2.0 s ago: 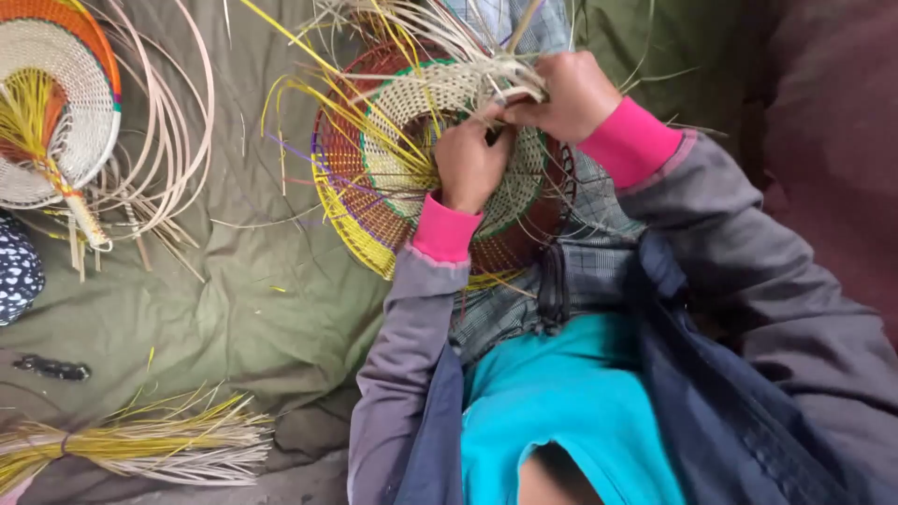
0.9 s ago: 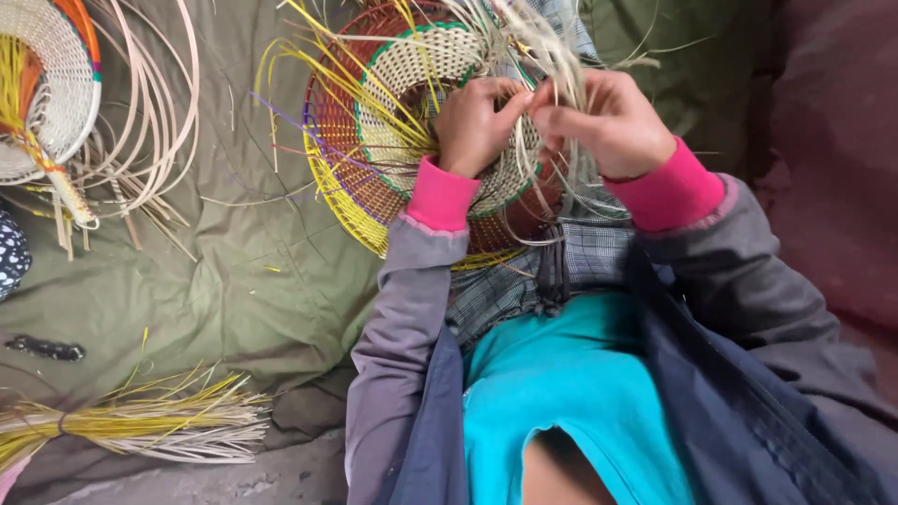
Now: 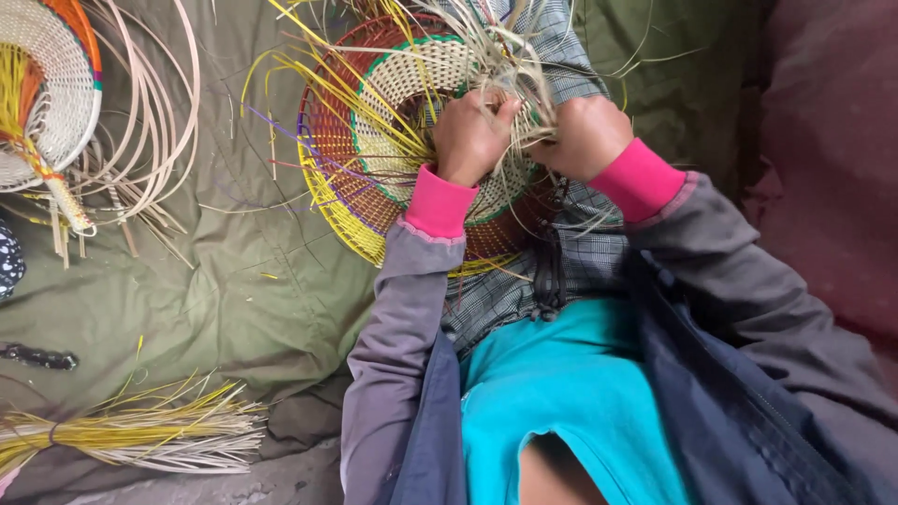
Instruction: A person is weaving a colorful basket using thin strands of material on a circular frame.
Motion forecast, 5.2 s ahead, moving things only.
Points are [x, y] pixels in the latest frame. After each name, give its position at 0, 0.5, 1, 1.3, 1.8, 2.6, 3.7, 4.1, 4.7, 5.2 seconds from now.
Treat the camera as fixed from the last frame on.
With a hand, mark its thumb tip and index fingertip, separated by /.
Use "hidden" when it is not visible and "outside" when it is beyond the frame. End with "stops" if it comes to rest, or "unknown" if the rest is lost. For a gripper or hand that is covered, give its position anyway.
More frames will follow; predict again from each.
left hand: [510, 104]/[506, 112] [526, 106]/[513, 97] [513, 97]/[508, 92] [523, 98]/[509, 109] [515, 90]/[501, 104] [520, 101]/[510, 91] [517, 107]/[515, 105] [513, 107]/[509, 101] [513, 107]/[512, 109] [523, 92]/[513, 96]
right hand: [537, 148]/[569, 137] [481, 20]/[475, 16] [523, 89]/[518, 73] [533, 121]/[528, 102] [539, 128]/[553, 119] [522, 76]/[524, 64] [561, 154]/[542, 159] [528, 158]/[532, 167] [531, 140]/[530, 149] [492, 60]/[481, 48]

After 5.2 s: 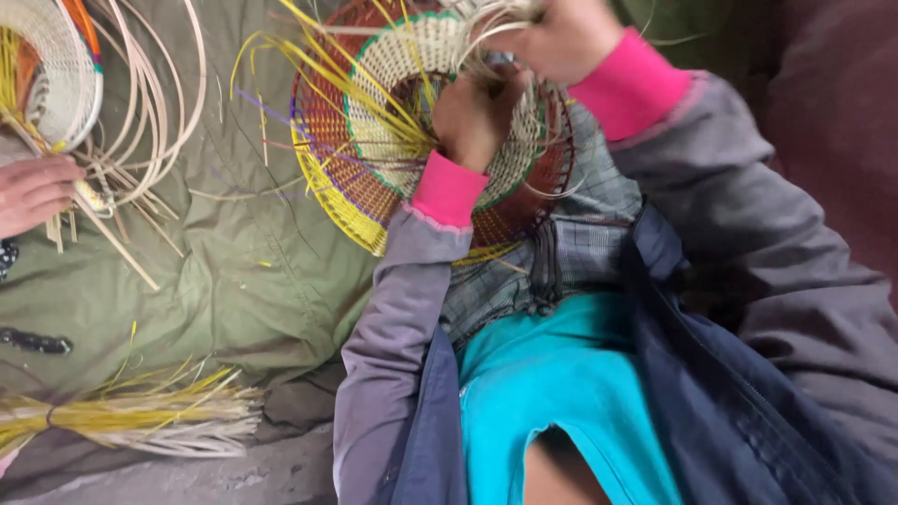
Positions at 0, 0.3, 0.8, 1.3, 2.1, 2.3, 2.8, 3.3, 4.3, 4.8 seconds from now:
brown, yellow and cream woven fan with loose strands: [429, 121] [424, 121] [417, 122] [419, 127] [434, 133] [432, 132] [424, 159] [439, 158] [422, 157] [410, 153]
left hand: [524, 76]/[514, 80] [519, 85]/[509, 79] [511, 76]/[505, 79] [518, 73]/[513, 71] [525, 68]/[506, 60] [521, 65]/[505, 65] [545, 26]/[551, 11] outside outside outside
right hand: [491, 42]/[481, 29] [523, 71]/[521, 46] [540, 109]/[545, 87] [559, 124]/[562, 130] [536, 53]/[535, 21] [540, 52]/[549, 29] [579, 111]/[552, 33] [755, 169]/[750, 133] [619, 53]/outside [529, 85]/[520, 66]

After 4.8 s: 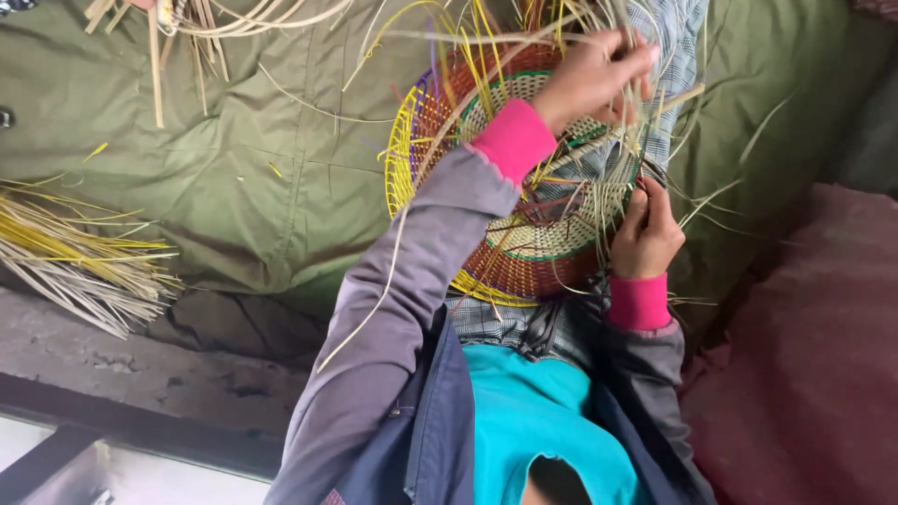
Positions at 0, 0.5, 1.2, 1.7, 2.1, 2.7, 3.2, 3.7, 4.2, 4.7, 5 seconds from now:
brown, yellow and cream woven fan with loose strands: [516, 171] [534, 148] [515, 142] [518, 148] [524, 147] [511, 143] [515, 148] [518, 152] stops
left hand: [651, 53]/[649, 58] outside/[498, 7] [541, 195]/[549, 179] [560, 177]/[562, 163] [569, 159]/[566, 160] [567, 161]/[552, 164] [565, 171]/[555, 173] [566, 175]/[558, 175] [563, 177]/[553, 176] [569, 174]/[553, 178] [571, 175]/[554, 177]
right hand: [641, 196]/[643, 180] [657, 188]/[650, 172] [634, 188]/[638, 172] [656, 193]/[644, 179] [649, 169]/[638, 163] [629, 167]/[625, 158] [635, 166]/[629, 152] [588, 170]/[589, 154] [634, 169]/[624, 153] [626, 266]/[627, 270] [661, 186]/[652, 171]

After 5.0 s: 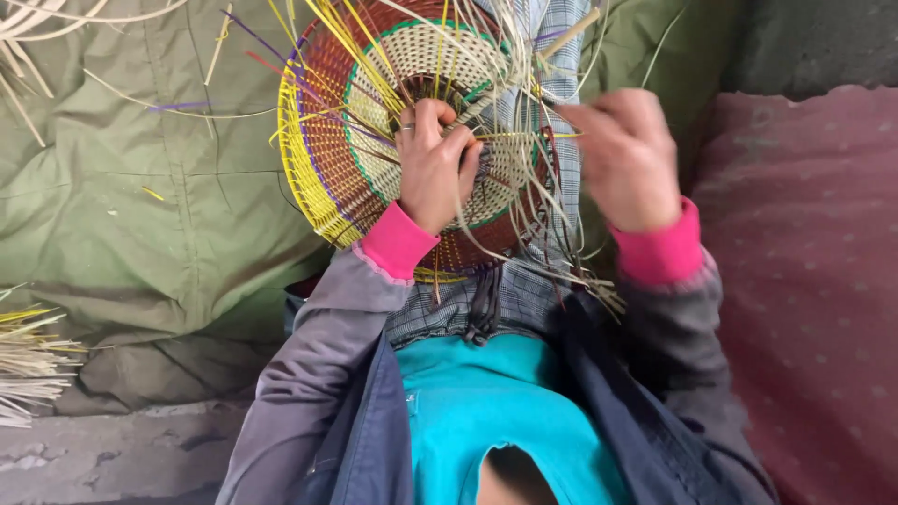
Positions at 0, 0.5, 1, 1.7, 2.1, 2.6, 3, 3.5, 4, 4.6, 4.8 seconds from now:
brown, yellow and cream woven fan with loose strands: [418, 137] [431, 125] [416, 112] [416, 115] [418, 123] [407, 126] [396, 115] [407, 121] [386, 115] [367, 128] [387, 107]
left hand: [482, 143]/[465, 150] [506, 143]/[493, 154] [491, 127]/[485, 132] [553, 211]/[567, 139] [549, 231]/[581, 139] [530, 212]/[544, 116] [527, 198]/[534, 135] [446, 124]/[462, 97] [472, 133]/[467, 111] [422, 126]/[412, 136] [442, 110]/[443, 111]
right hand: [575, 140]/[562, 126] [502, 242]/[496, 241] [610, 192]/[603, 179] [607, 184]/[591, 179] [569, 130]/[559, 116] [560, 135]/[558, 95] [552, 129]/[549, 90] [560, 133]/[559, 94] [542, 122]/[537, 96] [519, 109]/[512, 65] [528, 124]/[532, 86]

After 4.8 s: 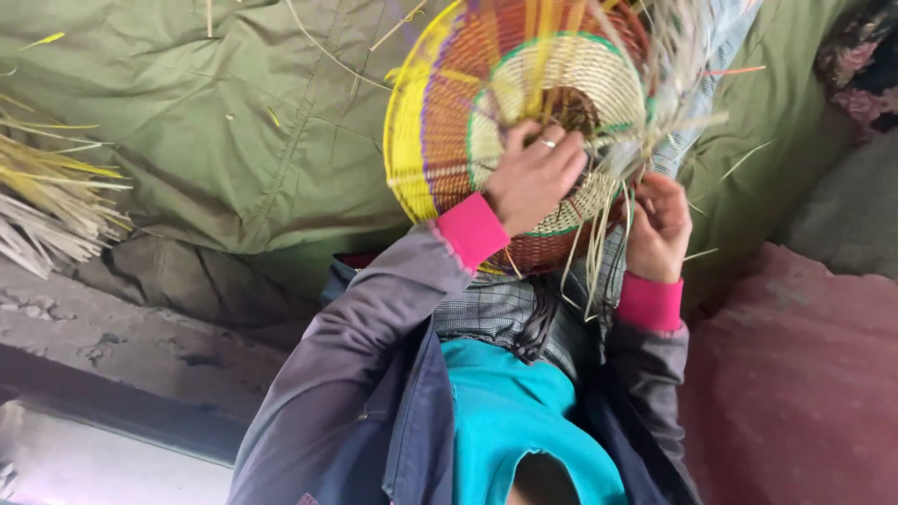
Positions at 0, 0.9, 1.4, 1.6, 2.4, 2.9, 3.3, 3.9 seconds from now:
brown, yellow and cream woven fan with loose strands: [522, 133] [546, 136] stops
left hand: [575, 157]/[574, 158] [598, 171]/[592, 173] stops
right hand: [624, 202]/[645, 174] [650, 167]/[648, 180] [656, 165]/[649, 171] stops

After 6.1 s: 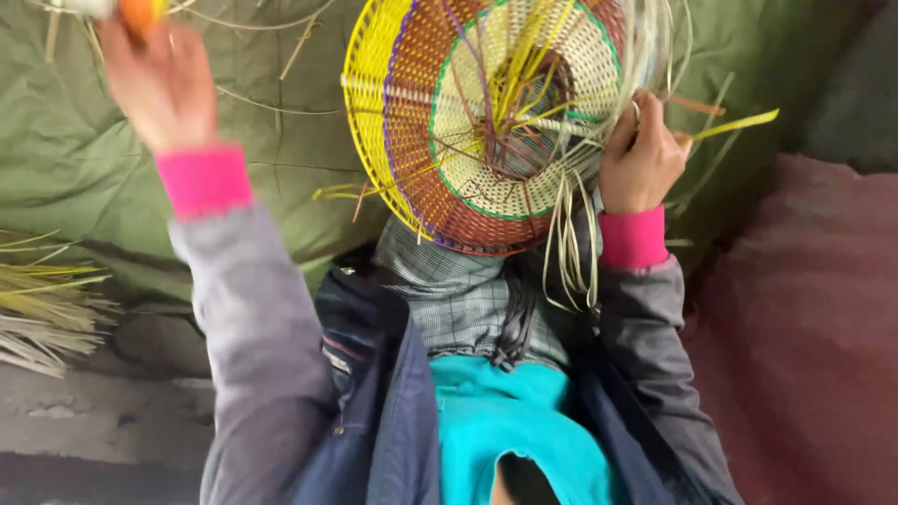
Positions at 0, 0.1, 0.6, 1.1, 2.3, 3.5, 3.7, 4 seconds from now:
brown, yellow and cream woven fan with loose strands: [491, 109] [493, 111] [581, 134] [506, 136] [460, 121] [445, 87] [451, 88] [437, 104]
orange and white woven fan: hidden [140, 31] [391, 160] hidden hidden hidden hidden hidden
right hand: [631, 111]/[635, 95] [636, 107]/[636, 93] [732, 102]/[721, 113] [636, 112]/[636, 116] [607, 168]/[597, 150] [593, 107]/[584, 80] [587, 107]/[576, 85] [625, 133]/[637, 101]

